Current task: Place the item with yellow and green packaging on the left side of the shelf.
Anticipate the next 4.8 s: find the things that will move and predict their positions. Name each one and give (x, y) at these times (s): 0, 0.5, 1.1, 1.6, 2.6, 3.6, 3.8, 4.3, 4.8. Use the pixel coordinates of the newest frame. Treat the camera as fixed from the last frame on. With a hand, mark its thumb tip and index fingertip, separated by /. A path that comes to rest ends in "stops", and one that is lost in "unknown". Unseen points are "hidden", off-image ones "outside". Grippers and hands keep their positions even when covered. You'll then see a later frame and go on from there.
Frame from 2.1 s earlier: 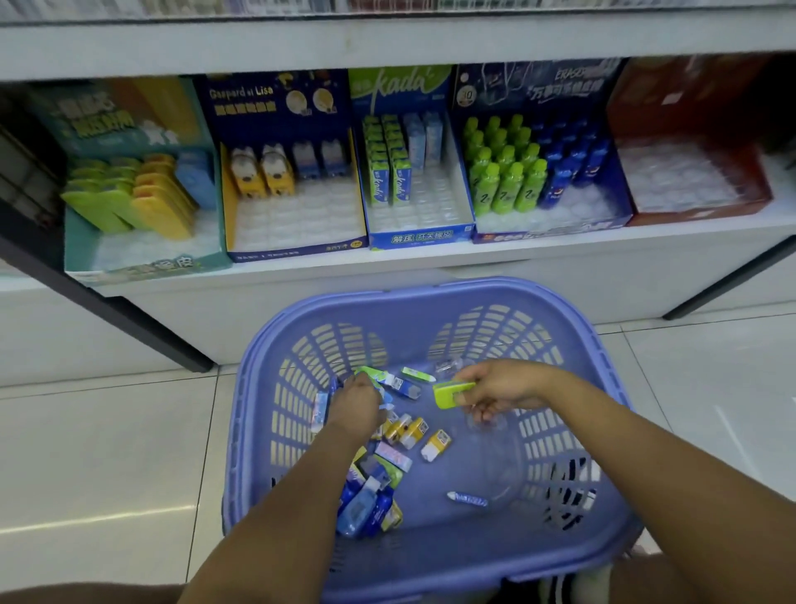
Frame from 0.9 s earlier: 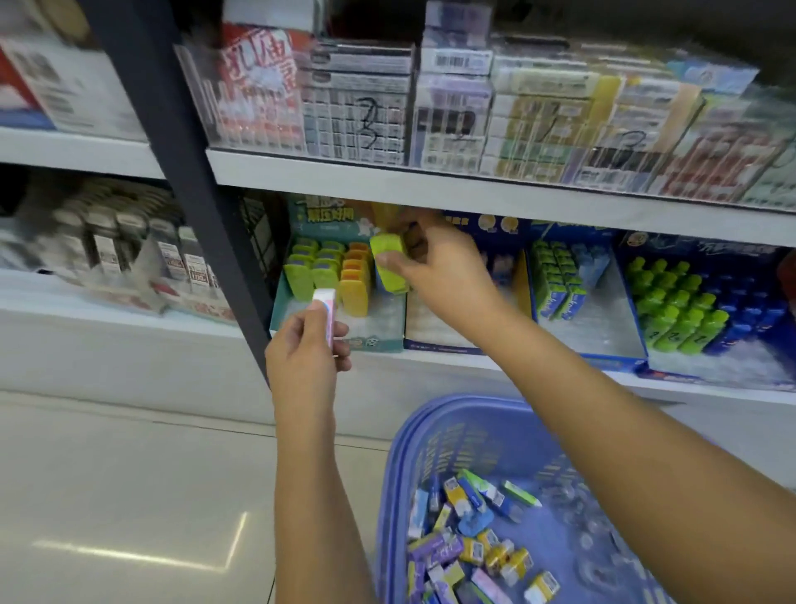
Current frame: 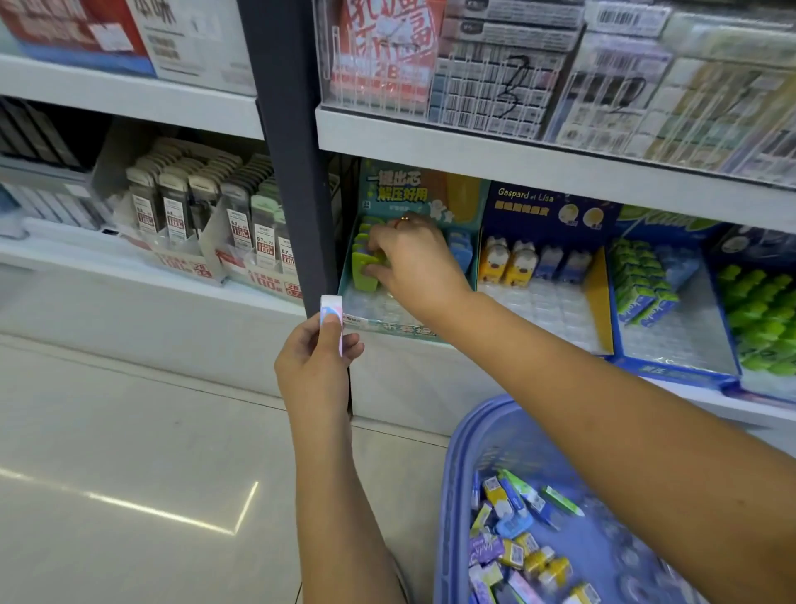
blue and pink stick eraser: (331, 323) (349, 322) (370, 313) (609, 336) (687, 277) (687, 285) stops
yellow and white cartoon eraser: (582, 597) (582, 597) (582, 597) (582, 597) (582, 597) (582, 597) outside (605, 565) (628, 333)
yellow and white cartoon eraser: (555, 574) (555, 574) (555, 574) (555, 574) (555, 574) (555, 574) (556, 564) (572, 515) (554, 357)
left hand: (328, 315)/(338, 315) (353, 317)/(352, 306) (370, 311)/(373, 302) (616, 342)/(604, 323) (691, 388)/(685, 331) (558, 567)/(553, 560) (551, 563)/(545, 544) (571, 530)/(561, 524) (552, 349)/(563, 338)
right hand: (364, 260)/(374, 245) (374, 256)/(378, 242) (407, 267)/(379, 235) (619, 375)/(627, 350) (703, 265)/(687, 258) outside/(586, 574) (591, 600)/(569, 574) (611, 584)/(602, 558) (638, 339)/(657, 315)

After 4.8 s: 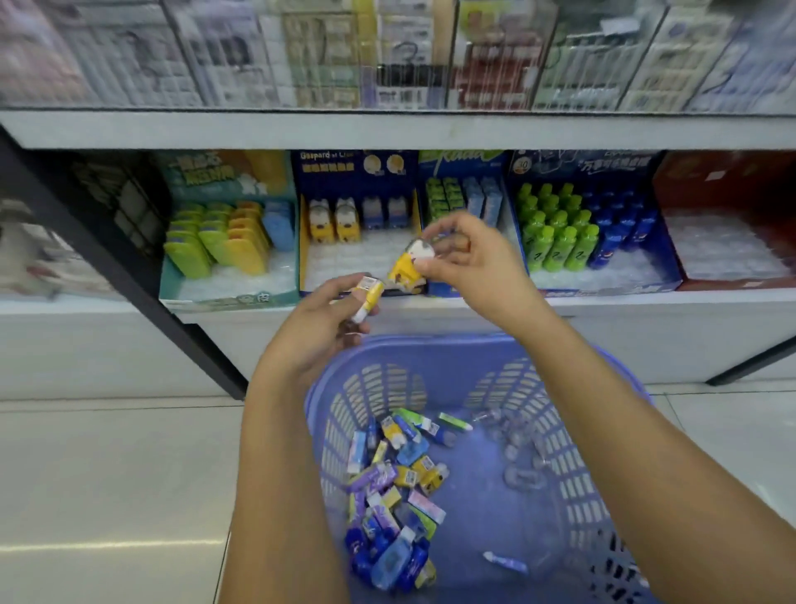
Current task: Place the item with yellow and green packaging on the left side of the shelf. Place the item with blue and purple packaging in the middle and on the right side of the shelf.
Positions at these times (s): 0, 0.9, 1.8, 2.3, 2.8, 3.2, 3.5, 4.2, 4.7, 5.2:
yellow and white cartoon eraser: (410, 263) (322, 237) stops
yellow and white cartoon eraser: (366, 298) (289, 280) (350, 233) stops
dark blue Pepsi bottle eraser: (412, 564) (412, 564) (412, 564) (412, 564) (412, 564) (412, 564) (415, 568) (504, 422) (610, 313) (613, 286)
light blue oblong eraser case: (392, 562) (392, 562) (392, 562) (392, 562) (392, 562) (410, 527) (424, 501) (454, 444) (566, 364) (572, 345)
left hand: (362, 292)/(373, 280) (272, 262)/(290, 286) (371, 296)/(353, 268) (372, 297)/(356, 270) (392, 403)/(392, 402) (398, 574)/(394, 527) (396, 558)/(397, 527) (469, 418)/(488, 433) (590, 306)/(636, 338) (593, 284)/(632, 313)
right hand: (416, 267)/(424, 243) (322, 216)/(318, 212) (351, 236)/(344, 205) (356, 239)/(341, 212) (422, 393)/(418, 377) (455, 550)/(436, 524) (425, 558)/(426, 542) (500, 395)/(507, 403) (621, 282)/(598, 282) (625, 269)/(616, 266)

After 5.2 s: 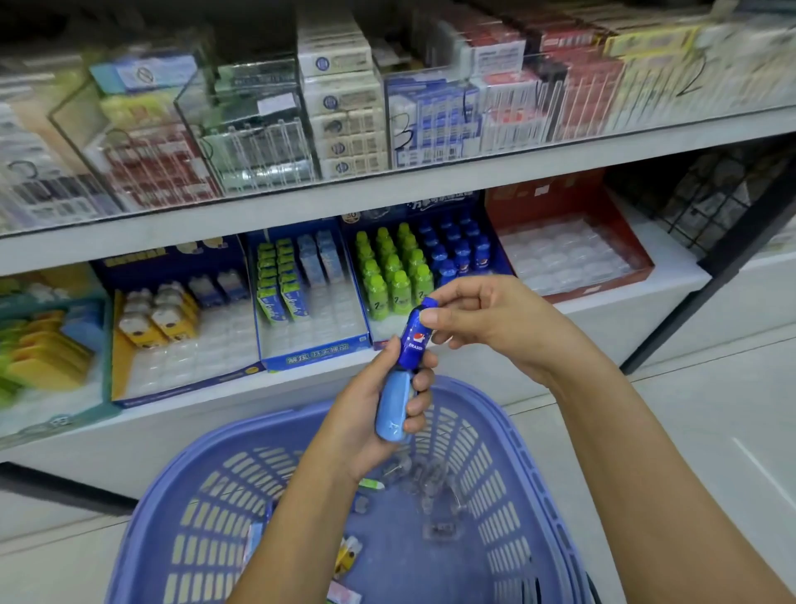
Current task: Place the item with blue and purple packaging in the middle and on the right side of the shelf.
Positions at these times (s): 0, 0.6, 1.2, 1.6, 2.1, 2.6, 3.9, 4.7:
dark blue Pepsi bottle eraser: (417, 336) (468, 271) (469, 276) stops
light blue oblong eraser case: (394, 405) (397, 370) (393, 352) (299, 334) (87, 322) (84, 348) (77, 351) (77, 351)
green and blue stick eraser: hidden hidden hidden hidden hidden (211, 530) (305, 501) (326, 454)
left hand: (399, 337)/(440, 361) (401, 341)/(426, 343) (377, 334)/(415, 333) (293, 329)/(309, 317) (103, 400)/(79, 371) (124, 410)/(101, 374) (271, 564)/(276, 546) (315, 494)/(307, 496)
right hand: (421, 317)/(420, 312) (471, 267)/(468, 250) (474, 276)/(471, 252) (308, 327)/(316, 336) (98, 317)/(99, 282) (84, 341)/(78, 321) (318, 509)/(305, 491) (334, 459)/(315, 429)

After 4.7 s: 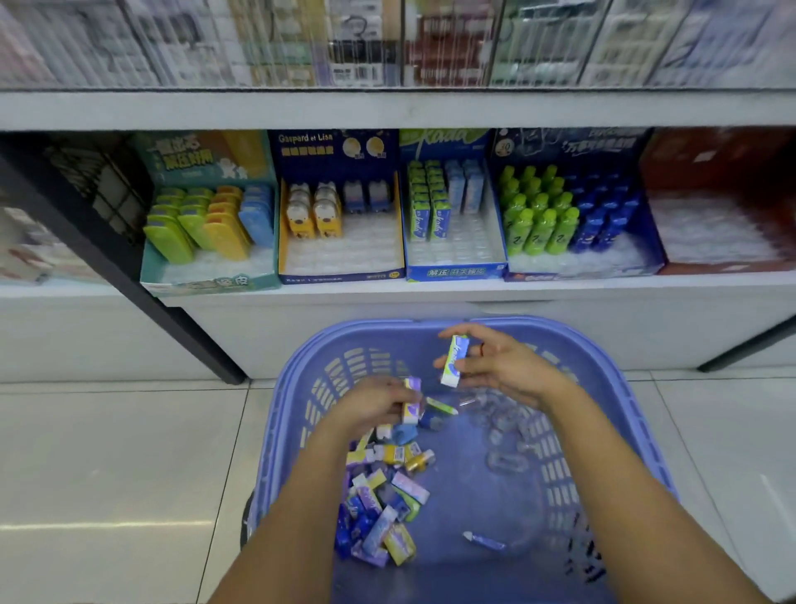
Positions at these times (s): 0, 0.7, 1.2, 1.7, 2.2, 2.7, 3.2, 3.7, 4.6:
green and blue stick eraser: (455, 360) (435, 214) (419, 231) stops
purple and yellow stick eraser: (412, 400) (392, 286) (382, 264) (420, 244) (478, 246) (488, 190) (476, 200) stops
left hand: (420, 397)/(415, 396) (390, 263)/(412, 268) (382, 240)/(400, 236) (405, 240)/(414, 240) (493, 253)/(485, 239) (476, 293)/(468, 242) (474, 295)/(467, 242) (458, 300)/(461, 288) (405, 489)/(409, 478)
right hand: (453, 368)/(438, 341) (437, 210)/(444, 196) (421, 229)/(420, 214) (439, 272)/(452, 221) (475, 269)/(488, 243) (500, 183)/(497, 176) (482, 193)/(476, 185) (477, 225)/(483, 218) (480, 530)/(496, 527)

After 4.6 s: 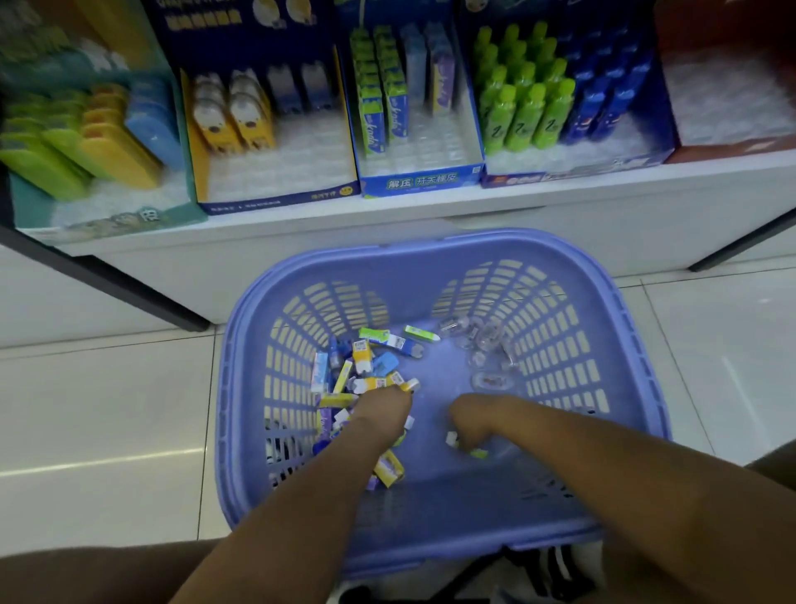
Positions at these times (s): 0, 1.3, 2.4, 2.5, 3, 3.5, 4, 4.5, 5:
green and blue stick eraser: (466, 445) (420, 98) (400, 125) stops
blue and pink stick eraser: (407, 422) (343, 196) (417, 155) (448, 120) (418, 77) (419, 87) stops
yellow and white cartoon eraser: (404, 394) (404, 394) (404, 394) (404, 394) (404, 394) (404, 394) (404, 394) (427, 382) (445, 347)
yellow and white cartoon eraser: hidden (388, 386) (388, 386) (388, 386) (388, 386) (388, 386) (388, 386) (398, 381) (408, 376)
left hand: (389, 417)/(394, 407) (336, 156)/(370, 178) (412, 171)/(406, 137) (423, 172)/(421, 127) (436, 207)/(426, 144) (429, 215)/(425, 159) (366, 410)/(363, 397) (388, 389)/(394, 366) (407, 377)/(401, 370)
right hand: (466, 447)/(481, 444) (427, 98)/(431, 65) (439, 140)/(426, 141) (460, 112)/(463, 92) (420, 75)/(420, 60) (441, 92)/(428, 58) (437, 385)/(423, 356) (428, 383)/(423, 365) (441, 354)/(430, 341)

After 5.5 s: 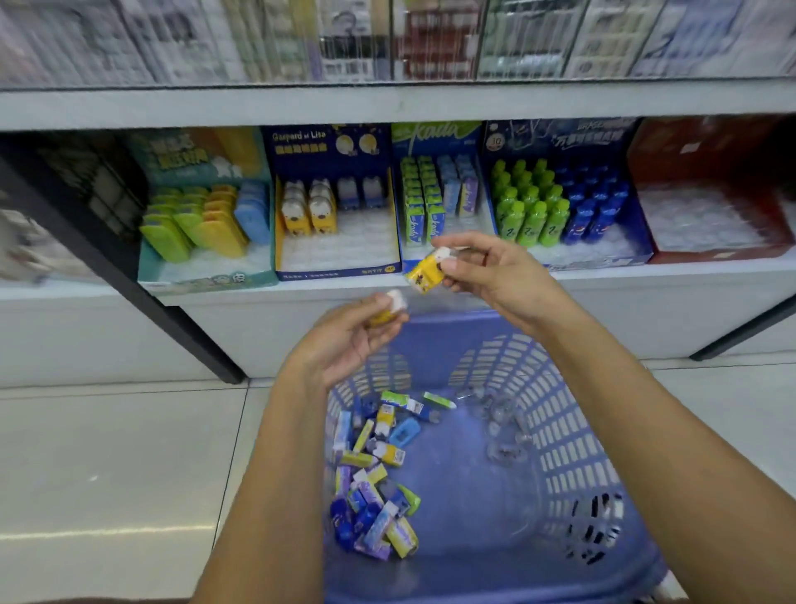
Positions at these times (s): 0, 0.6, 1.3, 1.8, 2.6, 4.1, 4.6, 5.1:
yellow and white cartoon eraser: (430, 269) (291, 228) stops
yellow and white cartoon eraser: (387, 308) (239, 269) (275, 240) (332, 215) (320, 230) (326, 228) stops
blue and pink stick eraser: (342, 431) (342, 431) (342, 431) (342, 431) (342, 431) (433, 423) (473, 200) (455, 197)
purple and yellow stick eraser: hidden hidden hidden hidden hidden (394, 371) (418, 261) (421, 263)
left hand: (387, 301)/(399, 297) (239, 258)/(248, 252) (274, 248)/(269, 233) (343, 290)/(328, 250) (337, 293)/(337, 268) (406, 383)/(396, 387) (416, 256)/(430, 262) (428, 270)/(436, 260)
right hand: (441, 266)/(434, 246) (295, 224)/(289, 208) (287, 213)/(290, 218) (334, 216)/(336, 202) (339, 239)/(331, 216) (441, 435)/(427, 410) (482, 196)/(485, 181) (459, 187)/(461, 174)

